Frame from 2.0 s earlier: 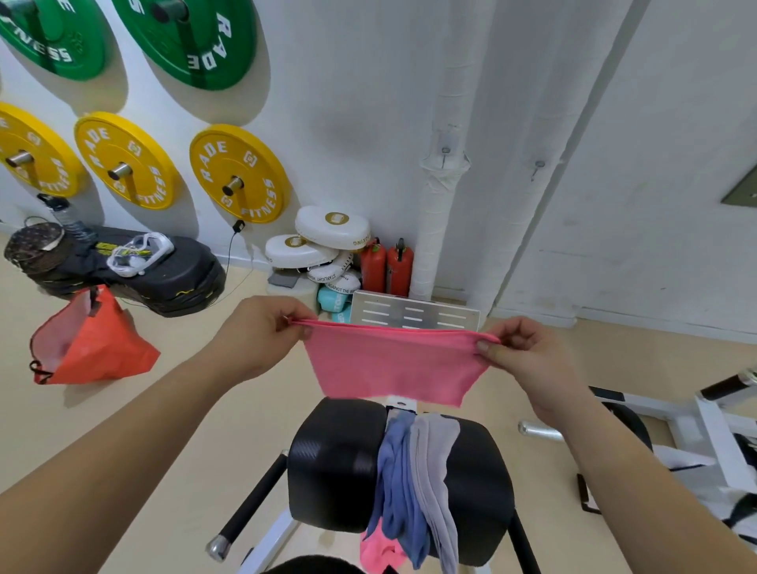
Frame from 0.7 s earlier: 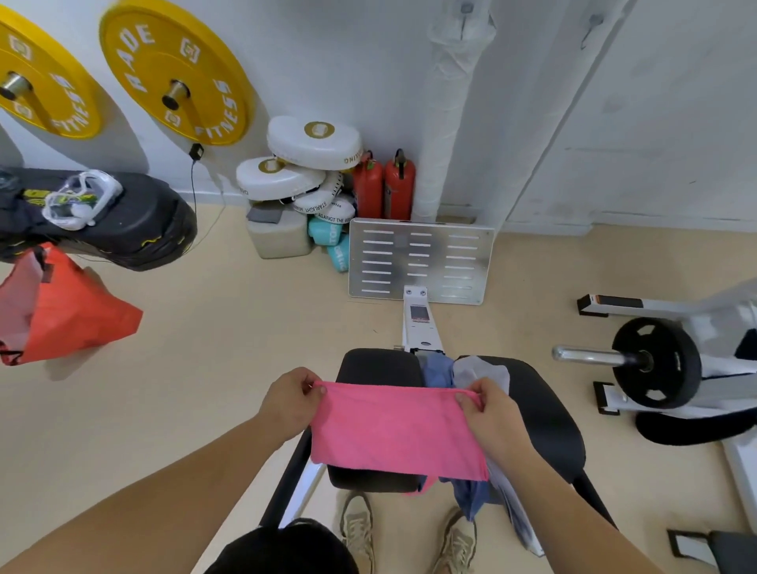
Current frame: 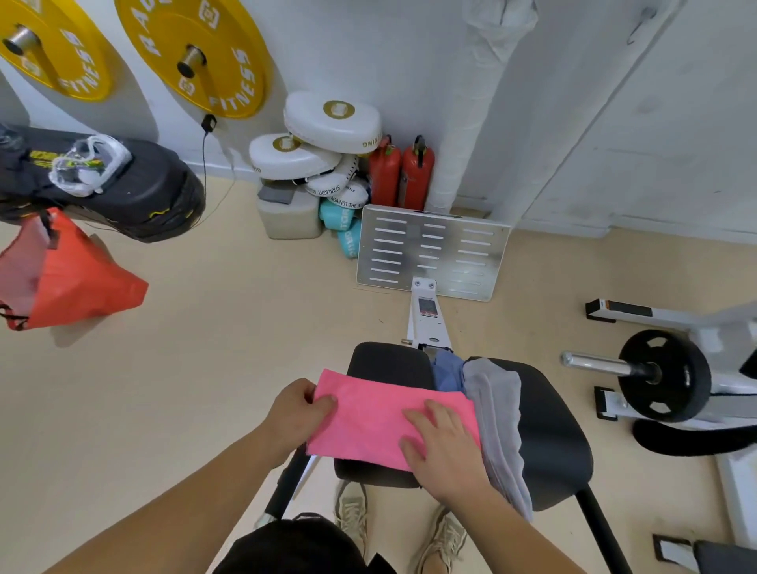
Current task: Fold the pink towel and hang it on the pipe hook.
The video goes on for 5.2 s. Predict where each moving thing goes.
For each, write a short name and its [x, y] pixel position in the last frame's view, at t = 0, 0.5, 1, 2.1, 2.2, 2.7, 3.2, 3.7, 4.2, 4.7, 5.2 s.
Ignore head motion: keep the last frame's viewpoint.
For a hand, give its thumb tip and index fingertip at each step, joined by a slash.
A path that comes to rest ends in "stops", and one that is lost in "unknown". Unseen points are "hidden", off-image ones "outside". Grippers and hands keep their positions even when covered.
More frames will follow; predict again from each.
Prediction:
pink towel: [390, 423] [375, 421] [393, 426] [395, 423] [397, 425] [386, 501] [139, 435] outside outside outside outside
left hand: [330, 397]/[321, 405] [351, 391]/[346, 379] [396, 420]/[398, 395] [396, 421]/[373, 403] [400, 421]/[374, 404] [379, 519]/[381, 493] [78, 490]/[82, 439] outside outside outside outside
right hand: [406, 434]/[404, 409] [400, 436]/[397, 416] [418, 436]/[412, 395] [433, 476]/[408, 431] [433, 474]/[413, 435] [388, 521]/[382, 445] [186, 427]/[196, 400] outside/[15, 169] outside outside outside

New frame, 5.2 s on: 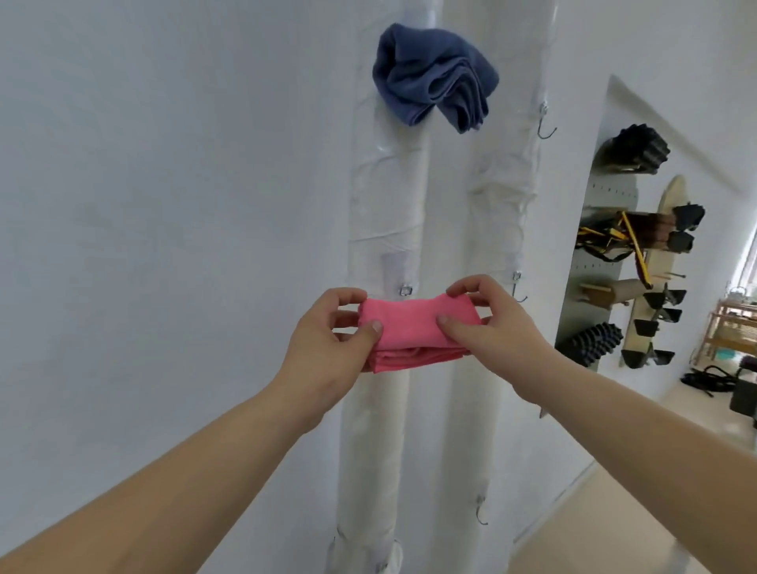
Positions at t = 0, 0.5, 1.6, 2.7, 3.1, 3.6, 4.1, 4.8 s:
pink towel: [416, 331] [388, 326] [389, 327] hidden hidden hidden hidden hidden
left hand: [375, 321]/[369, 296] [384, 319]/[387, 298] [388, 341]/[384, 306] outside unknown
right hand: [441, 315]/[447, 292] [428, 299]/[439, 329] [451, 302]/[449, 288] outside unknown

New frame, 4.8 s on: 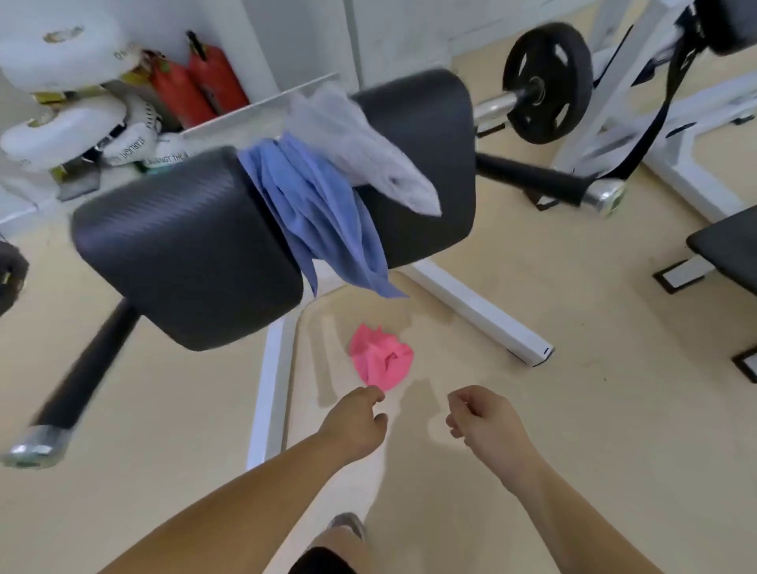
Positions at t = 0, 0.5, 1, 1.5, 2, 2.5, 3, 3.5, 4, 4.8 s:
pink towel: [380, 356] [382, 356] [431, 403] hidden hidden hidden hidden hidden hidden hidden
left hand: [382, 415]/[380, 397] [392, 388]/[382, 369] [419, 382]/[399, 398] unknown
right hand: [457, 407]/[450, 418] [443, 388]/[440, 396] [470, 405]/[463, 402] unknown

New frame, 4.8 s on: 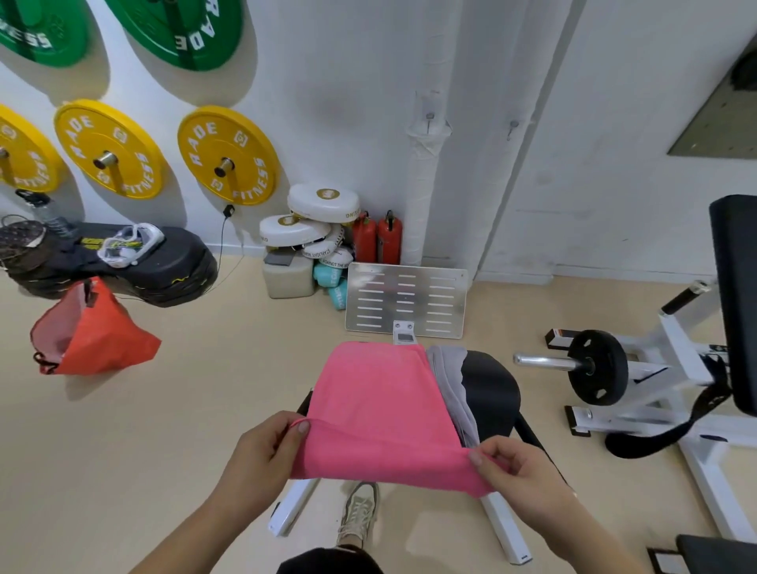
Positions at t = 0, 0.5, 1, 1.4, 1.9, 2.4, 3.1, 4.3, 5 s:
pink towel: [384, 420] [386, 381] [379, 349] [379, 365] [379, 370] [379, 322] [410, 319] [448, 277] [430, 264]
left hand: [299, 426]/[313, 436] [317, 356]/[327, 367] [329, 311]/[332, 322] [337, 332]/[337, 338] [341, 341]/[336, 335] [367, 302]/[366, 274] [374, 328]/[365, 327] [387, 265]/[390, 245] [366, 246]/[358, 254]
right hand: [470, 459]/[471, 475] [448, 369]/[445, 379] [431, 320]/[434, 330] [421, 331]/[418, 339] [406, 346]/[407, 340] [364, 297]/[362, 285] [438, 280]/[432, 279] [497, 251]/[498, 243] [510, 237]/[506, 222]

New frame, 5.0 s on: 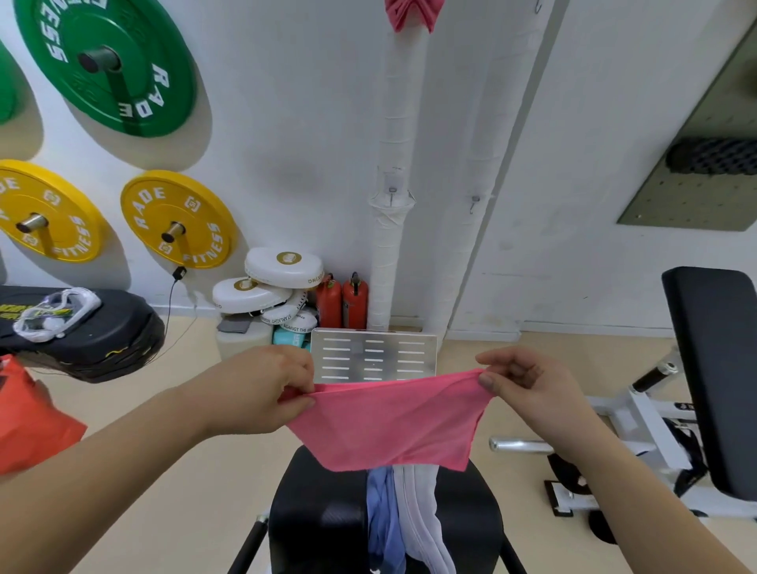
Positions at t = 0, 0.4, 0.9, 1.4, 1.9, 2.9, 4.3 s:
pink towel: [393, 420] [371, 426] [380, 404] [335, 500] [326, 484] [315, 490] [320, 481]
left hand: [312, 400]/[303, 408] [294, 388]/[277, 380] [281, 388]/[282, 387] [242, 544]/[253, 555] [257, 465]/[260, 473] [275, 473]/[269, 492] [298, 474]/[287, 471]
right hand: [484, 379]/[480, 363] [482, 383]/[480, 381] [451, 385]/[450, 389] [425, 526]/[425, 541] [393, 453]/[390, 462] [328, 500]/[336, 473] [330, 486]/[339, 471]

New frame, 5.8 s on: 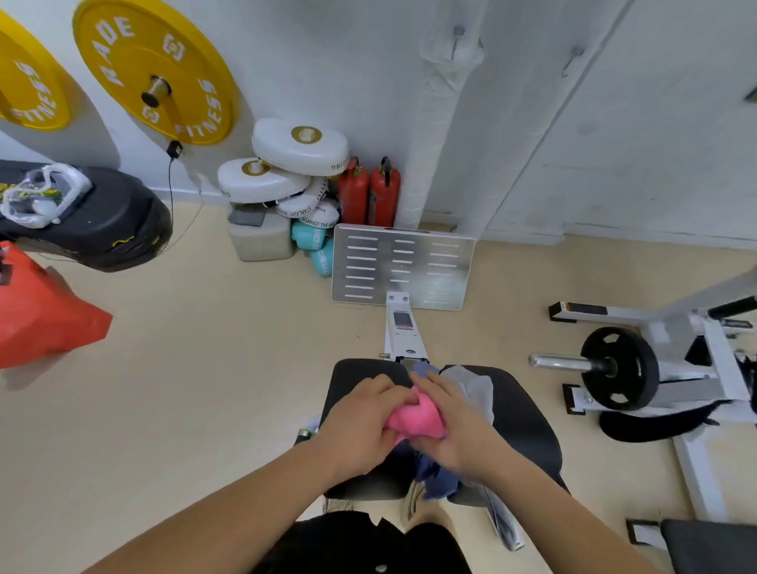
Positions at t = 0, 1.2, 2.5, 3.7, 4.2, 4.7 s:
pink towel: [415, 418] [293, 483] outside outside outside outside
left hand: [405, 428]/[417, 398] [226, 503]/[224, 455] outside outside outside outside
right hand: [405, 440]/[412, 374] [359, 483]/[365, 441] outside outside outside outside

